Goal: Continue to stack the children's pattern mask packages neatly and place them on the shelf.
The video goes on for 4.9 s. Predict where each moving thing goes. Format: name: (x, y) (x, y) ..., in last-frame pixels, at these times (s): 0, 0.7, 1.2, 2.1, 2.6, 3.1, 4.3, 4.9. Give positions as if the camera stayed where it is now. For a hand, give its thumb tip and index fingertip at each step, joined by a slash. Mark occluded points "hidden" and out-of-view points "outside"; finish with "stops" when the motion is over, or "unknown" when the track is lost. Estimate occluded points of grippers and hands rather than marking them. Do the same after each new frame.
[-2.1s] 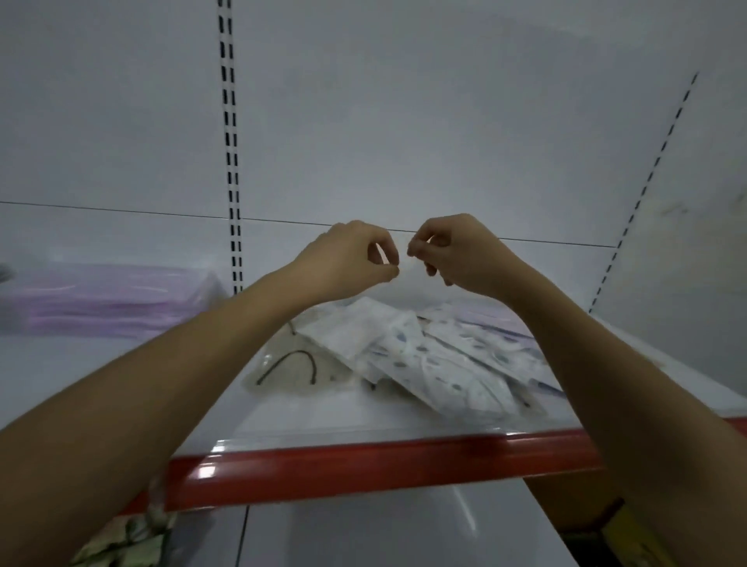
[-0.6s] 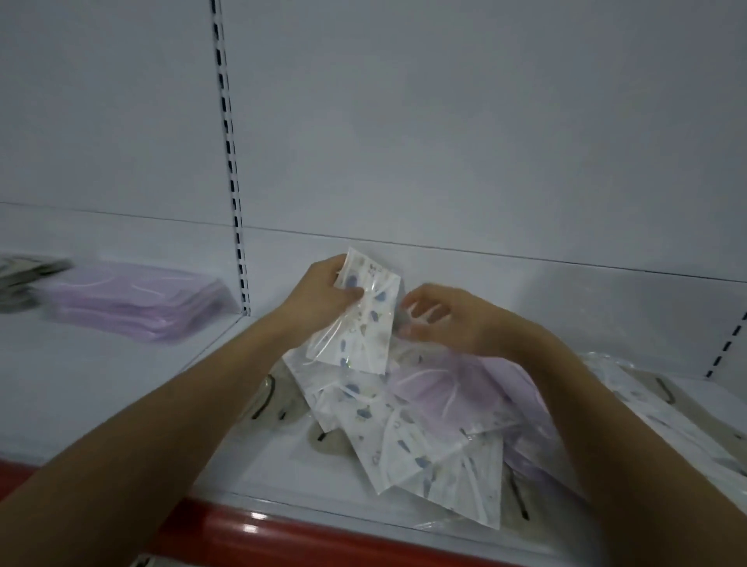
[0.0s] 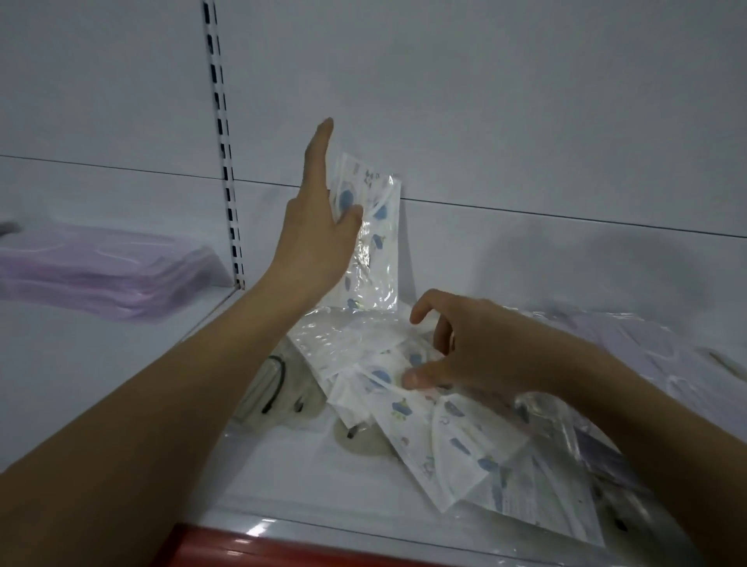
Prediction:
bunch of children's pattern mask packages: (364, 240) (396, 261) (313, 212) (327, 211) (395, 238) (374, 230) (359, 210) (321, 216)
left hand: (354, 203)/(332, 118) (401, 231)/(406, 202) (289, 183)/(324, 163) (304, 206)/(345, 177) (396, 225)/(395, 188) (363, 222)/(384, 172) (369, 209)/(323, 133) (316, 210)/(269, 142)
right hand: (395, 378)/(404, 330) (459, 232)/(442, 208) (431, 285)/(424, 297) (435, 303)/(433, 265) (495, 217)/(494, 214) (456, 324)/(451, 322) (445, 275)/(445, 294) (494, 234)/(503, 214)

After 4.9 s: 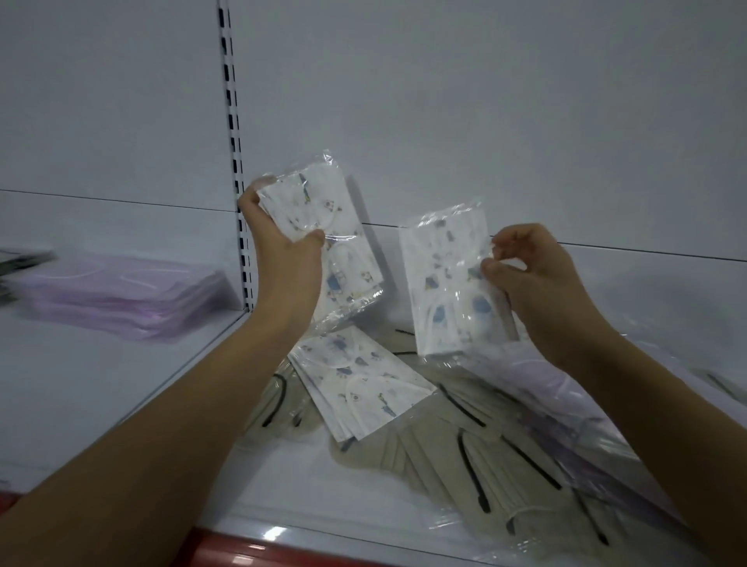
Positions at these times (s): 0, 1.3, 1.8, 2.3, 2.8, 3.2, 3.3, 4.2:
bunch of children's pattern mask packages: (324, 243) (451, 283) (449, 282) (440, 282) (458, 278) (460, 277) (473, 269) (428, 267)
left hand: (320, 238)/(279, 180) (344, 323)/(345, 308) (402, 224)/(398, 217) (359, 201)/(360, 210) (367, 354)/(352, 322) (360, 318)/(364, 309) (370, 286)/(375, 273) (443, 259)/(391, 184)
right hand: (485, 258)/(492, 240) (453, 282)/(452, 262) (436, 285)/(425, 258) (441, 284)/(436, 265) (459, 275)/(459, 257) (461, 273)/(459, 255) (474, 263)/(473, 244) (431, 274)/(429, 235)

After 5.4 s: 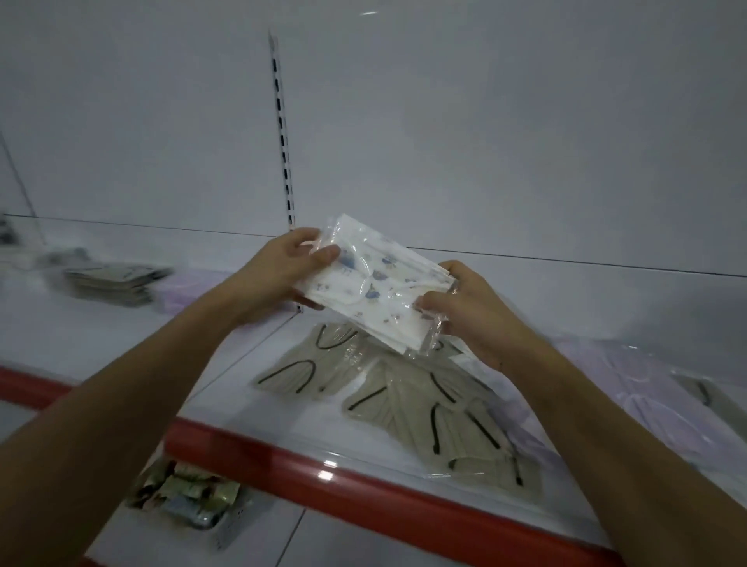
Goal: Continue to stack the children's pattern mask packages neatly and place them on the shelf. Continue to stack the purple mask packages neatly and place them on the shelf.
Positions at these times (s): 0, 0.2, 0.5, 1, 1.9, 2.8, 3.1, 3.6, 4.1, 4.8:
bunch of children's pattern mask packages: (376, 284) (338, 304) (232, 270) outside (24, 257) (23, 249) (23, 249) hidden hidden hidden
bunch of purple mask packages: (636, 386) (636, 386) (636, 386) (636, 386) (636, 386) (636, 386) (636, 386) (636, 386) (636, 386) (534, 318)
left hand: (337, 248)/(338, 243) (309, 282)/(306, 275) (172, 254)/(176, 256) outside outside outside outside (249, 342)/(245, 340) (433, 309)/(437, 304) (565, 280)/(575, 290)
right hand: (414, 304)/(419, 282) (374, 311)/(381, 284) (253, 275)/(274, 248) outside outside/(18, 250) outside outside/(4, 342) (248, 373)/(251, 399) (514, 344)/(529, 342) (547, 291)/(533, 302)

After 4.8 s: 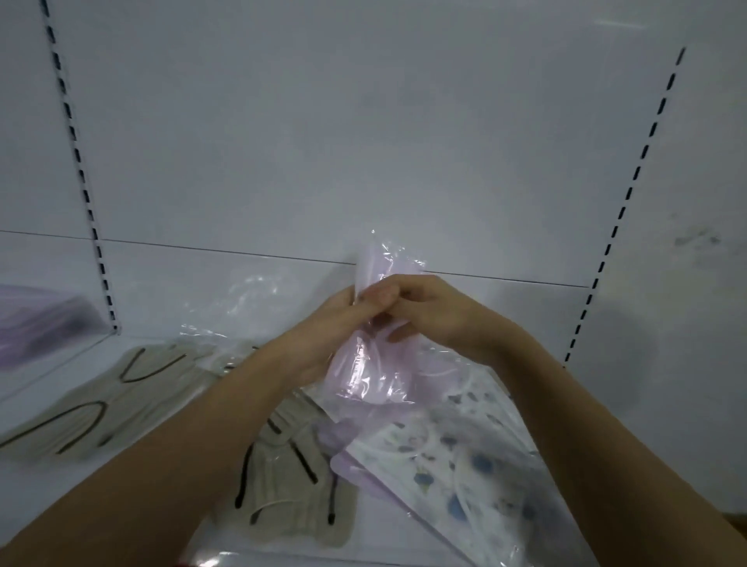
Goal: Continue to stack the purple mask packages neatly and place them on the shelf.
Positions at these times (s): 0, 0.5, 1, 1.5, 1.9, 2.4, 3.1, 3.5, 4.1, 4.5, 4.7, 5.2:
bunch of purple mask packages: (379, 327) (307, 265) (356, 303) (308, 280) (326, 286) (304, 262) (388, 303) (396, 311) (369, 268) (257, 210) (310, 239) (320, 261)
single gray mask package: (286, 450) (286, 450) (286, 450) (286, 450) (286, 450) (309, 390) outside outside (308, 480) (308, 429) stops
left hand: (394, 290)/(409, 299) (299, 271)/(261, 207) (358, 290)/(358, 281) (310, 270)/(300, 248) (326, 281)/(321, 255) (292, 275)/(298, 266) (384, 292)/(369, 239) (382, 334)/(366, 254) (361, 308)/(314, 219) (249, 238)/(165, 174) (294, 263)/(294, 235) (304, 284)/(312, 264)
right hand: (382, 302)/(371, 313) (409, 345)/(417, 340) (403, 294)/(411, 287) (388, 440)/(363, 423) (362, 440)/(375, 425) (399, 335)/(410, 346) (395, 279)/(389, 287) (383, 287)/(396, 275) (312, 394)/(305, 361) (362, 321)/(369, 304) (352, 467)/(360, 452) (375, 393)/(365, 373)

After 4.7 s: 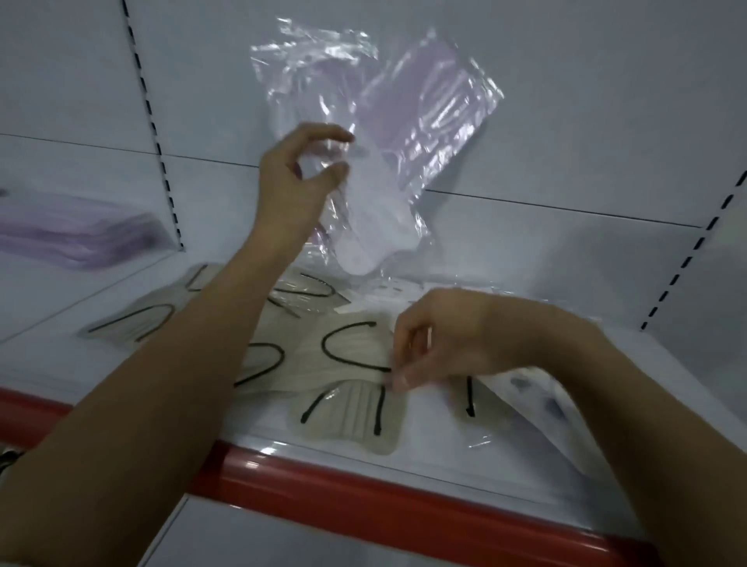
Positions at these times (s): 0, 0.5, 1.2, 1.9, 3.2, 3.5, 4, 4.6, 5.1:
bunch of purple mask packages: (362, 146) (370, 179) (462, 211) (467, 243) (422, 217) (412, 217) (442, 235) (430, 233) (314, 135)
left hand: (343, 174)/(345, 138) (353, 201)/(363, 178) (480, 279)/(477, 195) (462, 266)/(410, 127) (430, 228)/(423, 200) (419, 229)/(414, 194) (477, 242)/(463, 208) (455, 237)/(442, 212) (248, 60)/(235, 60)
right hand: (394, 386)/(403, 374) (423, 316)/(414, 293) (472, 194)/(472, 182) (475, 174)/(500, 166) (570, 158)/(594, 171) (670, 134)/(673, 127) (472, 182)/(491, 166) (460, 182)/(442, 177) (374, 175)/(392, 148)

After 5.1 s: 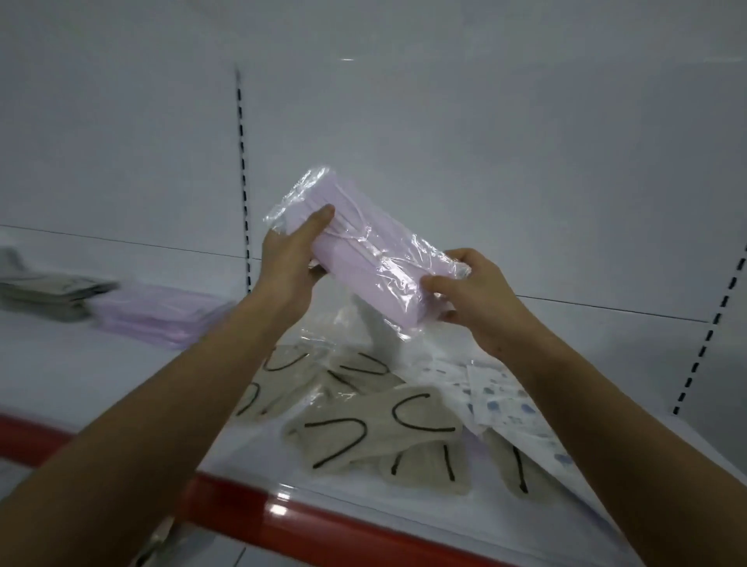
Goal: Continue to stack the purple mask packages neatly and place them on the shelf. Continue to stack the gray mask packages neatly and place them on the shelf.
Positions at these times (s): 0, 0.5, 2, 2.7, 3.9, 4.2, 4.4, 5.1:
bunch of purple mask packages: (368, 249) (180, 274) (178, 306) (148, 304) stops
bunch of gray mask packages: (271, 380) (271, 380) (271, 380) (271, 380) (261, 366) (260, 304) (256, 284) (267, 291)
left hand: (335, 214)/(321, 208) (111, 259)/(93, 239) (136, 329)/(171, 286) (213, 317)/(216, 311) (273, 357)/(280, 332) (265, 300)/(259, 273) (262, 290)/(261, 269) (275, 294)/(266, 264)
right hand: (421, 285)/(432, 264) (195, 288)/(226, 256) (149, 313)/(182, 285) (256, 290)/(247, 292) (293, 350)/(307, 338) (337, 277)/(334, 273) (297, 293)/(309, 282) (328, 274)/(332, 283)

